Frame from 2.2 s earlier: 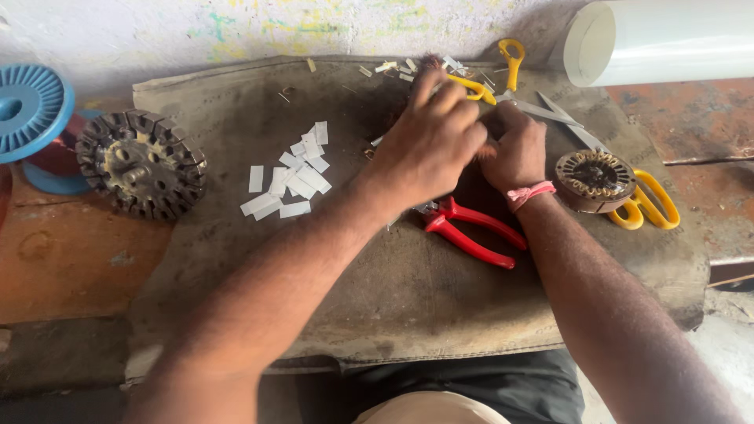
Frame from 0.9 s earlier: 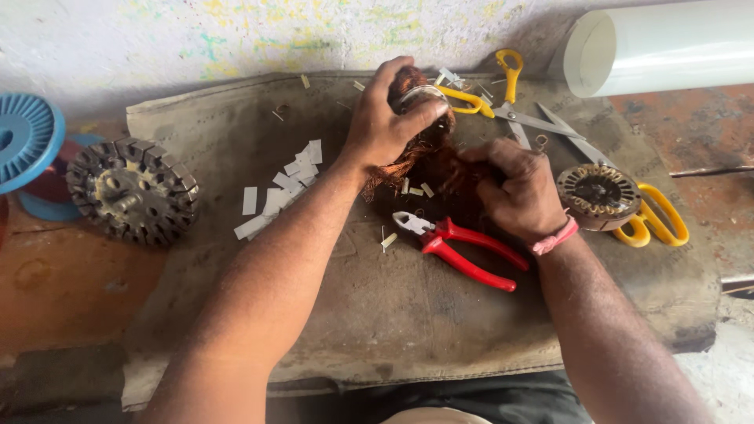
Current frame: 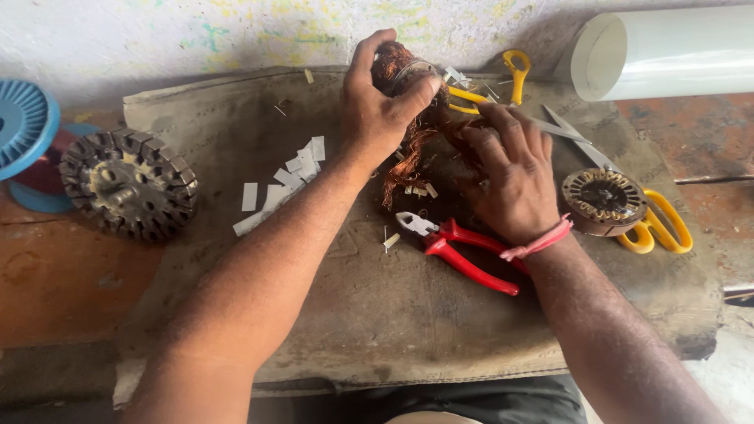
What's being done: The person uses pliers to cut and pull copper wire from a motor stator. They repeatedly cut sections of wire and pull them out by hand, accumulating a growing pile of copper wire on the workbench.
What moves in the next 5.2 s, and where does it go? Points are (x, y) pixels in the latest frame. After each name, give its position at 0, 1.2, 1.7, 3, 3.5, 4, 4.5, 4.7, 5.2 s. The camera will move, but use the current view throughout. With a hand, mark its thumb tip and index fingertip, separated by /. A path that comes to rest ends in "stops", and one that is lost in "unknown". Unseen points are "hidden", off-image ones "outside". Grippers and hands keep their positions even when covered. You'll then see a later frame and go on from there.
motor stator with copper windings: (412, 90) (420, 102) (422, 103) (420, 103) (421, 100) (418, 107) stops
tangled bundle of copper wire: (454, 141) (432, 163) (429, 163) (456, 159) (451, 167) (466, 173) (461, 192) (455, 182) (455, 187)
left hand: (433, 84)/(392, 34) (450, 109)/(421, 65) (450, 116)/(424, 66) (450, 113)/(419, 61) (452, 109)/(418, 52) (440, 136)/(447, 133) (435, 140)/(437, 140) (433, 140)/(440, 135) (450, 138)/(449, 130)
right hand: (460, 172)/(466, 132) (443, 160)/(437, 137) (448, 163)/(441, 150) (484, 129)/(501, 132) (466, 144)/(478, 130) (480, 157)/(482, 134) (474, 161)/(482, 151) (474, 179)/(472, 171) (469, 166)/(478, 141)

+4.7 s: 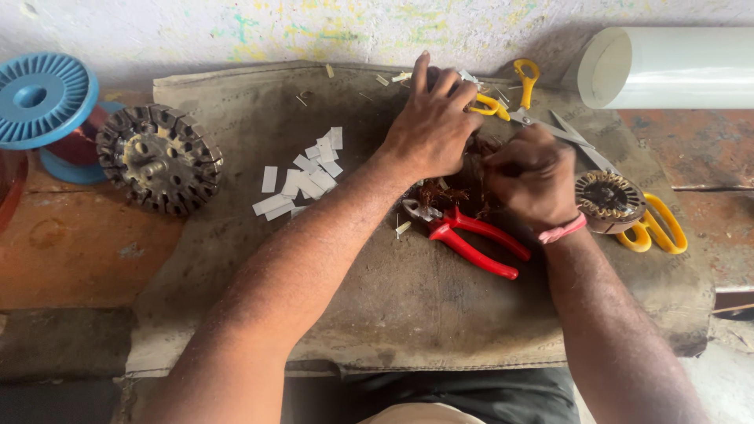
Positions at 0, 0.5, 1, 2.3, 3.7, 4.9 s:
tangled bundle of copper wire: (474, 174) (473, 179) (493, 170) (497, 118) (489, 185) (484, 186)
left hand: (452, 135)/(460, 131) (469, 133)/(469, 127) (470, 133)/(489, 134) (466, 130)/(480, 104) (454, 143)/(494, 123) (447, 139)/(473, 137)
right hand: (492, 172)/(491, 164) (488, 159)/(497, 136) (516, 139)/(514, 126) (474, 154)/(487, 125) (475, 152)/(471, 151) (506, 147)/(497, 148)

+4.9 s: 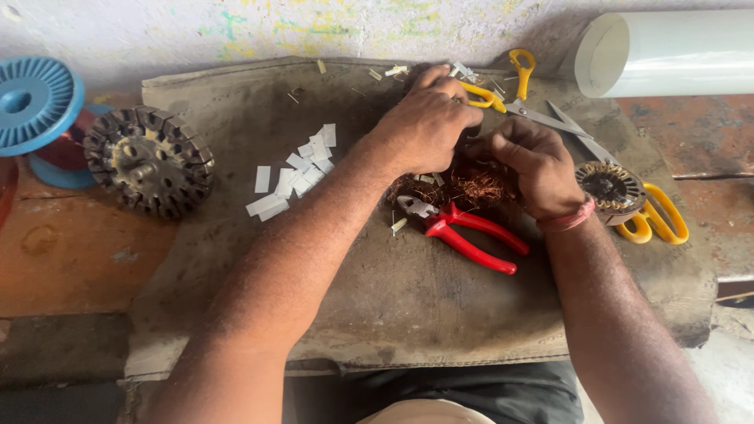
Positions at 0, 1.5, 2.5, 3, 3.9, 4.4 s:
motor stator with copper windings: (429, 101) (434, 100) (442, 101) (450, 105) (449, 111) (455, 113)
tangled bundle of copper wire: (477, 183) (493, 92) (456, 158) (452, 164) (433, 166) (437, 161)
left hand: (438, 136)/(464, 133) (477, 119)/(476, 96) (462, 102)/(432, 66) (471, 108)/(452, 70) (467, 113)/(458, 66) (468, 119)/(460, 72)
right hand: (497, 142)/(489, 144) (458, 178)/(452, 166) (475, 146)/(484, 128) (465, 173)/(465, 166) (453, 172)/(446, 155) (455, 178)/(457, 170)

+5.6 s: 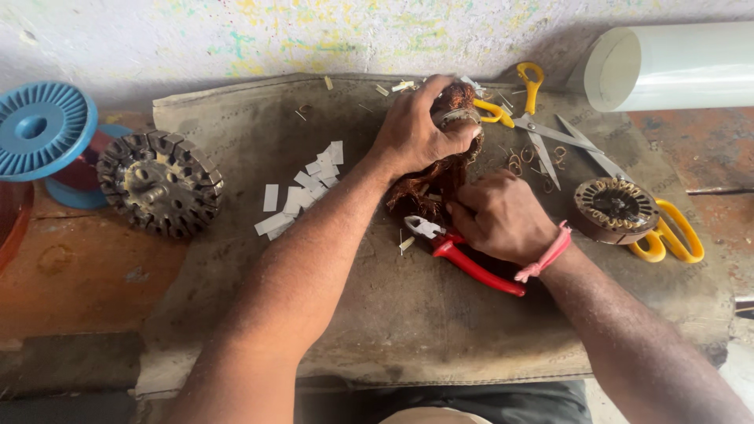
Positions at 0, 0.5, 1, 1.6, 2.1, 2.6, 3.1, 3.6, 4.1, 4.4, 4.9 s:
red-handled pliers: (459, 251) (459, 251) (507, 253) (522, 184) (510, 163) (495, 159) (493, 169) (492, 178) (497, 171) (501, 165) (499, 184)
tangled bundle of copper wire: (448, 184) (491, 226) stops
left hand: (475, 135)/(455, 85) (467, 131)/(457, 87) (465, 125)/(444, 117) (469, 132)/(441, 137) (469, 113)/(440, 108) (463, 106)/(442, 103) (463, 108)/(443, 101) (467, 108)/(445, 95) (468, 110)/(454, 89) (473, 115)/(462, 88) (476, 104)/(460, 103)
right hand: (452, 210)/(464, 208) (464, 272)/(504, 234) (522, 280)/(520, 264) (548, 208)/(533, 187) (512, 191)/(535, 170) (490, 215)/(519, 190) (458, 208)/(482, 177) (489, 172)/(480, 176) (518, 204)/(520, 179) (490, 195)/(522, 168) (485, 182)/(479, 182)

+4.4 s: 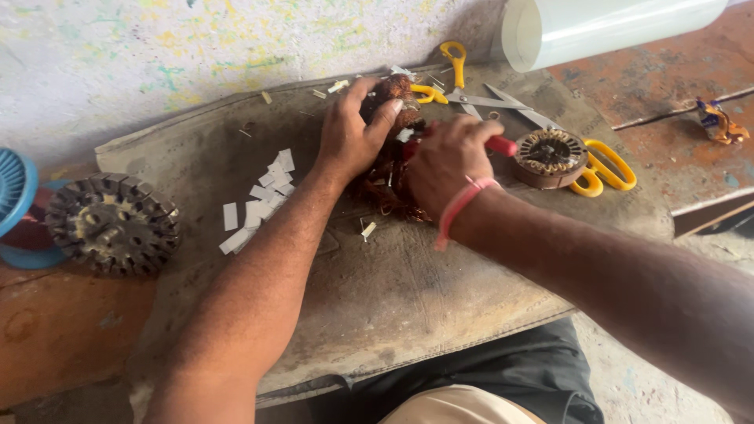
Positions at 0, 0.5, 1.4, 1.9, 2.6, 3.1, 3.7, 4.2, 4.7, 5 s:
red-handled pliers: (434, 144) (436, 161) (594, 65) (444, 118) (439, 113) stops
tangled bundle of copper wire: (403, 200) (403, 200) (403, 200) (403, 200) (403, 200) (408, 181) (405, 172) (413, 164) (406, 171) (422, 167)
left hand: (394, 103)/(381, 81) (395, 92)/(385, 96) (384, 90)/(377, 101) (390, 94)/(377, 90) (397, 95)/(373, 93) (399, 89)/(368, 89) (390, 87)/(378, 96) (387, 89)/(377, 105) stops
right hand: (429, 173)/(451, 141) (420, 161)/(418, 163) (581, 87)/(571, 66) (434, 105)/(454, 109) (418, 142)/(430, 135) (401, 142)/(407, 139) (405, 140)/(410, 133) (444, 98)/(459, 113) (412, 153)/(420, 149) (437, 132)/(441, 136)

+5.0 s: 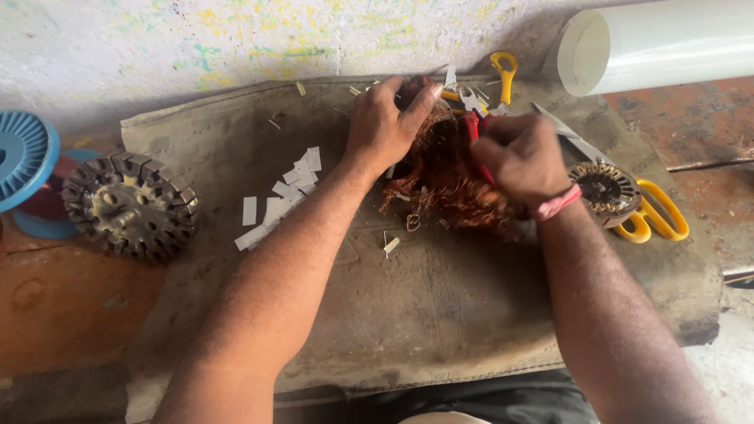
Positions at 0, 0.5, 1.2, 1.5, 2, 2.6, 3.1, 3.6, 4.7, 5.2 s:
motor stator with copper windings: (431, 120) (431, 122) (433, 118) (430, 117) (426, 117) (430, 114) (424, 112) (428, 109) (420, 109) (419, 112)
tangled bundle of copper wire: (469, 198) (443, 197) (435, 205) (427, 203) (425, 200) (422, 201) (419, 200) (423, 198) (412, 200) (415, 198)
left hand: (434, 94)/(416, 107) (441, 103)/(417, 92) (444, 106)/(410, 90) (441, 105)/(415, 93) (439, 100)/(408, 90) (442, 103)/(414, 92) (440, 99)/(423, 101) (434, 94)/(414, 94) (434, 92)/(414, 100) (433, 95)/(405, 90)
right hand: (481, 151)/(484, 155) (479, 143)/(481, 128) (444, 166)/(454, 162) (438, 160)/(448, 158) (437, 155)/(448, 150) (441, 155)/(449, 152) (433, 154)/(446, 145) (440, 136)/(452, 135) (426, 147)/(429, 139) (434, 155)/(439, 145)

